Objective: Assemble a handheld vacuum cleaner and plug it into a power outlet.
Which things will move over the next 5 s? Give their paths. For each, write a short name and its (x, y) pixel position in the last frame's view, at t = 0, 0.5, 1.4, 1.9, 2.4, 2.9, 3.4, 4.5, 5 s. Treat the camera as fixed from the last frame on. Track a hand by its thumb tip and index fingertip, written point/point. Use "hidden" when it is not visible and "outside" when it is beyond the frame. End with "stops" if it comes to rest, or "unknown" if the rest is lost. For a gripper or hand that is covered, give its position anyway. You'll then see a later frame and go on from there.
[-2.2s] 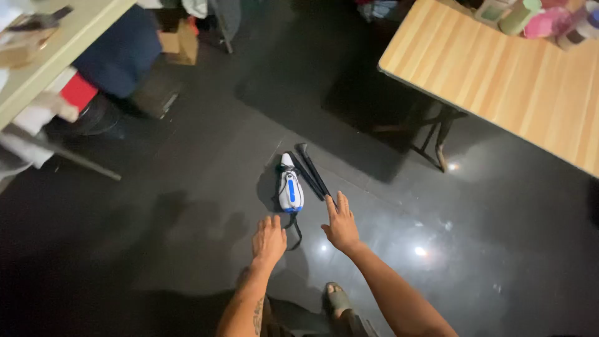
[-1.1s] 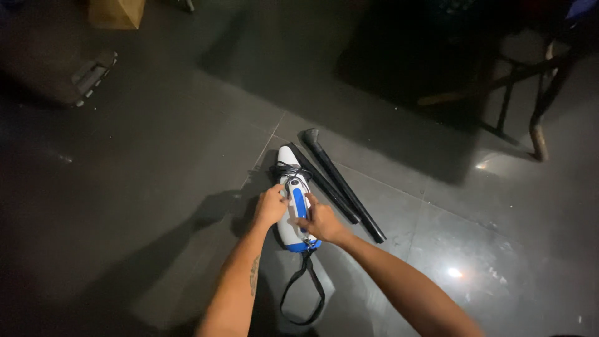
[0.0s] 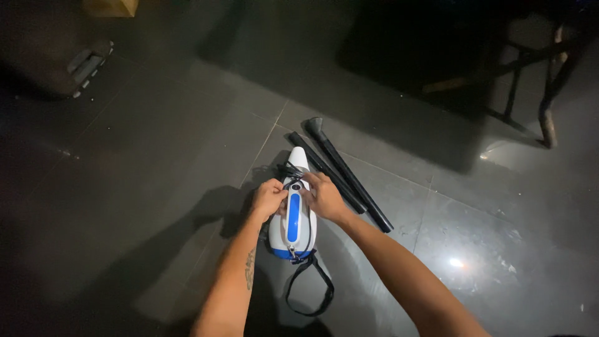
white and blue handheld vacuum cleaner: (294, 210) (295, 210) (294, 213) (293, 213) (297, 212) (296, 214) (293, 212) (276, 211) (276, 210)
left hand: (287, 192)/(285, 190) (288, 206)/(289, 193) (288, 196)/(289, 189) (287, 191)/(282, 194) (285, 200)/(286, 188) (279, 189)/(273, 182) (280, 178)/(283, 178) (262, 188)/(263, 191) (228, 220)/(227, 217)
right hand: (302, 191)/(304, 175) (307, 179)/(306, 179) (300, 182)/(298, 178) (310, 177)/(308, 176) (308, 176)/(310, 174) (310, 179)/(311, 178) (336, 178)/(341, 192) (301, 244)/(285, 209) (306, 245)/(289, 207)

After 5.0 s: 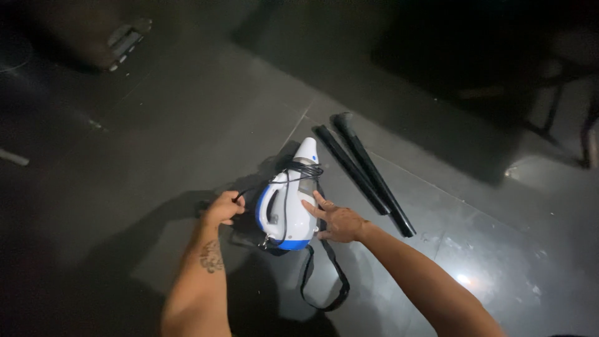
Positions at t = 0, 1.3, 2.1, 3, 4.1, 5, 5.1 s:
white and blue handheld vacuum cleaner: (290, 203) (260, 198) (266, 209) (289, 212) (308, 223) (265, 198) (265, 198)
black power cord: (301, 170) (306, 172) (314, 180) (315, 207) (322, 220) stops
left hand: (243, 209)/(243, 206) (295, 187)/(293, 179) (242, 185)/(242, 188) (305, 210)/(286, 189) (292, 207)/(281, 187) (265, 183)/(248, 166) (264, 182)/(245, 157)
right hand: (317, 241)/(303, 201) (349, 167)/(342, 166) (370, 226)/(369, 217) (340, 175)/(335, 164) (330, 199)/(313, 197) (371, 256)/(369, 250) (362, 266)/(362, 255)

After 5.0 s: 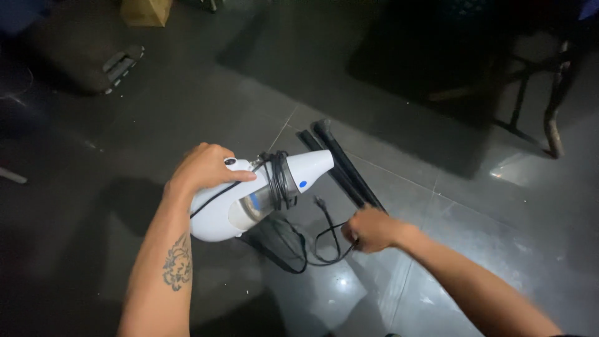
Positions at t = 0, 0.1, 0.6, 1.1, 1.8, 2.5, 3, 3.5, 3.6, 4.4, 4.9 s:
white and blue handheld vacuum cleaner: (253, 197) (252, 197) (274, 219) (256, 202) (271, 221) (262, 204) (267, 214) (247, 202) (244, 199) (268, 216) (250, 198)
black power cord: (304, 215) (306, 217) (308, 225) (324, 230) (313, 230) (330, 232) (337, 232) (341, 230) (343, 230) (344, 231) (349, 231)
left hand: (251, 181)/(235, 167) (250, 180)/(232, 159) (271, 205)/(256, 186) (256, 193)/(239, 177) (272, 212)/(256, 194) (261, 190)/(244, 173) (270, 204)/(254, 186) (248, 190)/(230, 171) (245, 188)/(226, 164) (270, 208)/(256, 186) (252, 187)/(235, 169)
right hand: (357, 247)/(355, 243) (350, 260)/(350, 249) (296, 198)/(294, 197) (369, 234)/(361, 227) (313, 188)/(308, 185) (325, 239)/(318, 209) (322, 181)/(308, 171) (349, 212)/(366, 212) (351, 244)/(361, 231) (323, 186)/(315, 183) (360, 263)/(376, 260)

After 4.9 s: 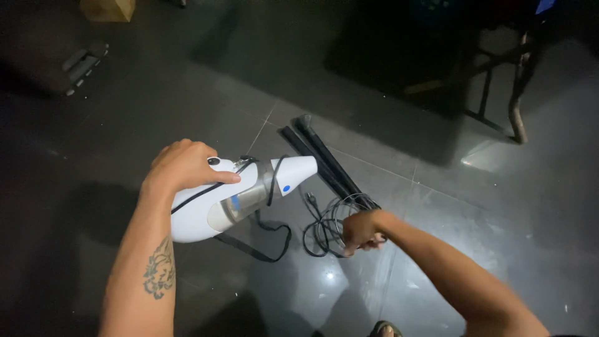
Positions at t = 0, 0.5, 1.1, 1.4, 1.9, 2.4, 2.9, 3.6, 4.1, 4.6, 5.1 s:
white and blue handheld vacuum cleaner: (234, 197) (248, 212) (251, 199) (275, 210) (249, 211) (245, 202) (246, 198) (243, 197) (243, 196) (244, 196) (242, 203)
black power cord: (335, 225) (347, 217) (343, 234) (340, 240) (354, 224) (349, 231) (338, 239) stops
plain black extension tube: (320, 168) (320, 168) (320, 168) (320, 168) (320, 168) (320, 168) (320, 168) (311, 156) (309, 157) (308, 130) (334, 70)
black tube with brush nozzle: (335, 168) (335, 168) (335, 168) (335, 168) (335, 168) (335, 168) (335, 168) (357, 92) (340, 105) (349, 77) (380, 60)
left hand: (235, 185)/(217, 168) (251, 201)/(236, 181) (250, 192)/(233, 168) (270, 207)/(258, 180) (251, 205)/(236, 188) (247, 189)/(225, 189) (242, 189)/(226, 199) (243, 187)/(230, 191) (244, 185)/(229, 188) (250, 188)/(229, 180) (261, 175)/(235, 161)
right hand: (347, 255)/(363, 251) (369, 144)/(367, 151) (348, 220)/(349, 206) (314, 199)/(312, 195) (349, 180)/(349, 180) (353, 224)/(350, 225) (349, 200)/(351, 181) (334, 201)/(344, 174) (327, 202)/(342, 186) (330, 184)/(337, 175) (323, 143)/(331, 137)

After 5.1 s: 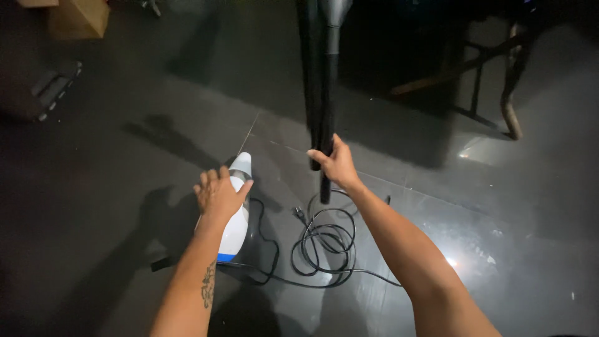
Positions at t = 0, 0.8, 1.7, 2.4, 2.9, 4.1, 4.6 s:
plain black extension tube: (310, 80) (271, 192) (328, 249) (336, 249) (349, 283) (333, 294) (331, 298)
black tube with brush nozzle: (329, 84) (330, 132) (454, 139) (464, 137) (439, 126) (327, 127) (319, 123)
left hand: (249, 187)/(222, 174) (277, 185)/(274, 182) (333, 246)/(314, 253) (338, 242)/(319, 244) (361, 252)/(343, 261) (345, 232)/(340, 239) (340, 238)/(338, 242)
right hand: (310, 151)/(318, 145) (319, 161)/(321, 162) (437, 129)/(425, 141) (434, 127)/(427, 141) (409, 125)/(403, 142) (312, 163)/(316, 168) (307, 172)/(315, 174)

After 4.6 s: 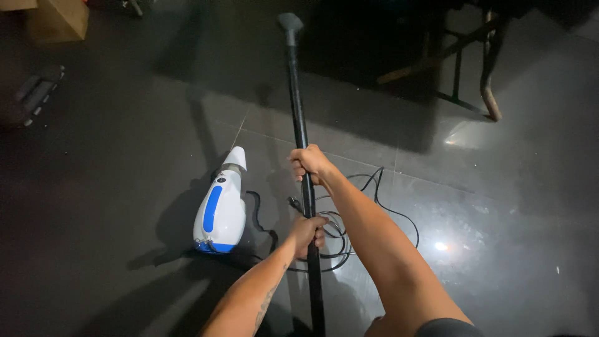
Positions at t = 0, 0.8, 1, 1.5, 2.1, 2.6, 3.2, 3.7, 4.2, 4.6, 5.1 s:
white and blue handheld vacuum cleaner: (222, 204) (222, 204) (222, 204) (222, 204) (222, 204) (227, 209) (249, 186) (275, 211) (278, 223) (277, 226) (276, 219)
plain black extension tube: (314, 267) (378, 211) (408, 214) (405, 215) (405, 218) (369, 238) (338, 210) (311, 159) (305, 134) (303, 128) (306, 107)
black tube with brush nozzle: (298, 108) (268, 127) (260, 162) (258, 163) (261, 150) (270, 103) (270, 49) (310, 13) (312, 1) (321, 17) (341, 11)
left hand: (326, 220)/(324, 223) (209, 136)/(201, 134) (192, 129)/(180, 126) (185, 134)/(180, 137) (196, 144)/(194, 149) (234, 192)/(226, 206) (260, 200)/(250, 203) (288, 231)/(274, 228) (296, 250)/(286, 252) (298, 252)/(288, 254) (300, 255)/(290, 258)
right hand: (290, 157)/(297, 158) (329, 185)/(331, 177) (339, 199)/(336, 190) (337, 198)/(333, 188) (333, 194)/(335, 188) (309, 168)/(311, 155) (299, 133)/(300, 117) (297, 67)/(306, 55) (305, 42)/(306, 38) (306, 49)/(309, 50) (332, 16)/(335, 10)

